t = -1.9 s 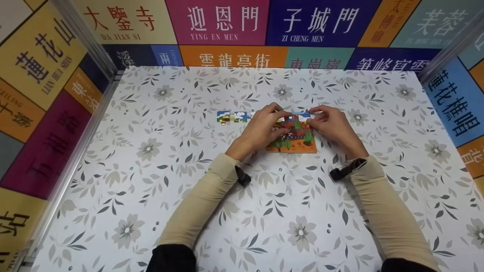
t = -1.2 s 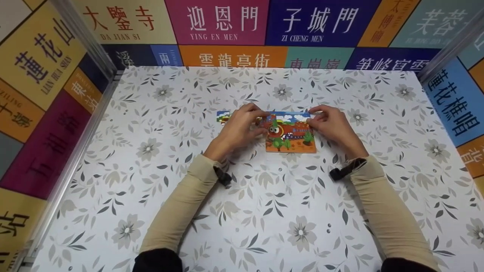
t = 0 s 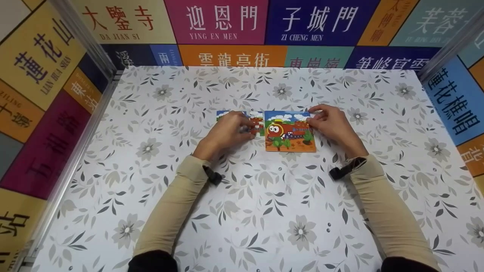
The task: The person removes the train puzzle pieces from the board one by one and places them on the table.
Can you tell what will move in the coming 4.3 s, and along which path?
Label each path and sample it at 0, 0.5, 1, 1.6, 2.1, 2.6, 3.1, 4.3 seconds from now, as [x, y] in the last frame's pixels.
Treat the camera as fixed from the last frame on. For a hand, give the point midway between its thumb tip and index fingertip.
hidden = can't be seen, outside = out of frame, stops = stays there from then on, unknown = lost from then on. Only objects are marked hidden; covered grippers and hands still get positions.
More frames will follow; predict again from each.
left hand: [260, 127] [260, 127] [270, 127] [291, 130] [294, 129] [295, 127] [295, 125] [296, 123]

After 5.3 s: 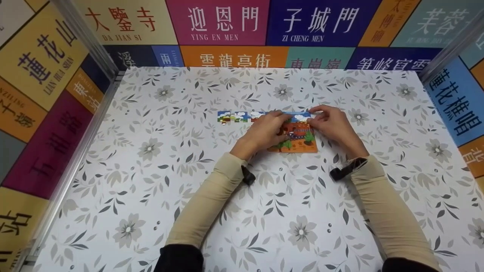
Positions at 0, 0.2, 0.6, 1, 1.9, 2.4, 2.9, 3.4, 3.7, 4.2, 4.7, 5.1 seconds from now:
red train body puzzle piece with blue wheels: [291, 130] [291, 129] [290, 128] [288, 126] [268, 120] [253, 124] [242, 125] [241, 131] [241, 131] [241, 131] hidden hidden
left hand: [296, 124] [296, 123] [295, 122] [294, 118] [272, 113] [257, 116] [247, 119] [245, 126] [245, 131] [244, 131] [252, 128] [266, 128]

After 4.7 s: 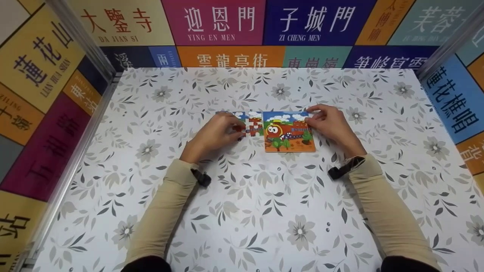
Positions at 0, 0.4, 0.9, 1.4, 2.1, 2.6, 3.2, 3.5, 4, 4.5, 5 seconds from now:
train face puzzle piece with eyes: [272, 131] [272, 131] [272, 131] [272, 131] [272, 130] [273, 130] [273, 129] [271, 127] [260, 122] [240, 123] [230, 128]
left hand: [250, 128] [264, 128] [276, 128] [278, 127] [280, 126] [281, 126] [280, 129] [277, 124] [263, 118] [244, 118] [233, 124]

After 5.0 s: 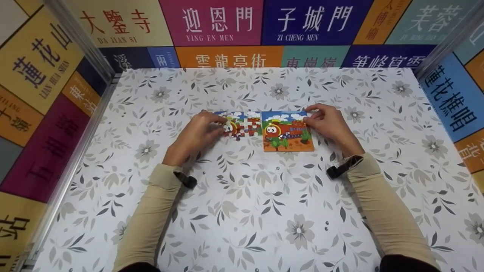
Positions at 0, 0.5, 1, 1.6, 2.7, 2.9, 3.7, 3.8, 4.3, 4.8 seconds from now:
train face puzzle piece with eyes: [228, 128] [228, 132] [228, 133] [227, 130] [221, 132] stops
left hand: [231, 124] [233, 130] [233, 129] [232, 125] [223, 132] [223, 132] [251, 129] [258, 130] [282, 135] [294, 137]

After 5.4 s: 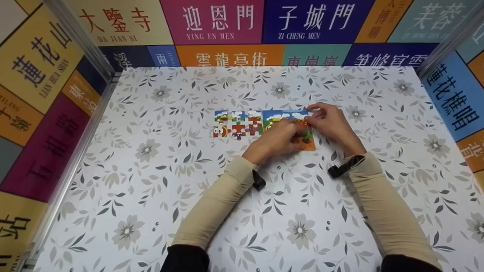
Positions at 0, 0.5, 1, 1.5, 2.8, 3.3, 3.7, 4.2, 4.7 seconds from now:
orange corner puzzle piece with cactus: [307, 142] [308, 142] [307, 140] [306, 139] [296, 134] [273, 129] [261, 128] [257, 139] [257, 143]
left hand: [308, 139] [311, 134] [311, 135] [310, 135] [301, 127] [276, 119] [264, 122] [263, 135] [263, 141]

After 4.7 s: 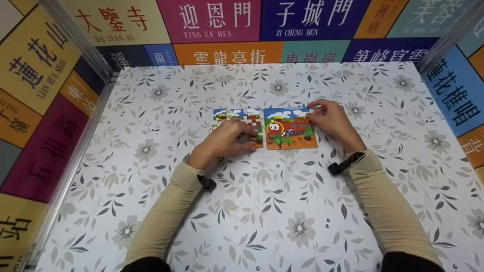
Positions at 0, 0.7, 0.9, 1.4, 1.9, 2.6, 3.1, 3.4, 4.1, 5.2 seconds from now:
orange edge puzzle piece with green plant: [291, 142] [291, 142] [291, 142] [291, 142] [291, 142] [290, 141] [290, 140] [289, 139] [279, 131] [248, 128]
left hand: [262, 139] [265, 139] [272, 137] [288, 137] [295, 134] [295, 134] [294, 134] [296, 133] [285, 125] [254, 123]

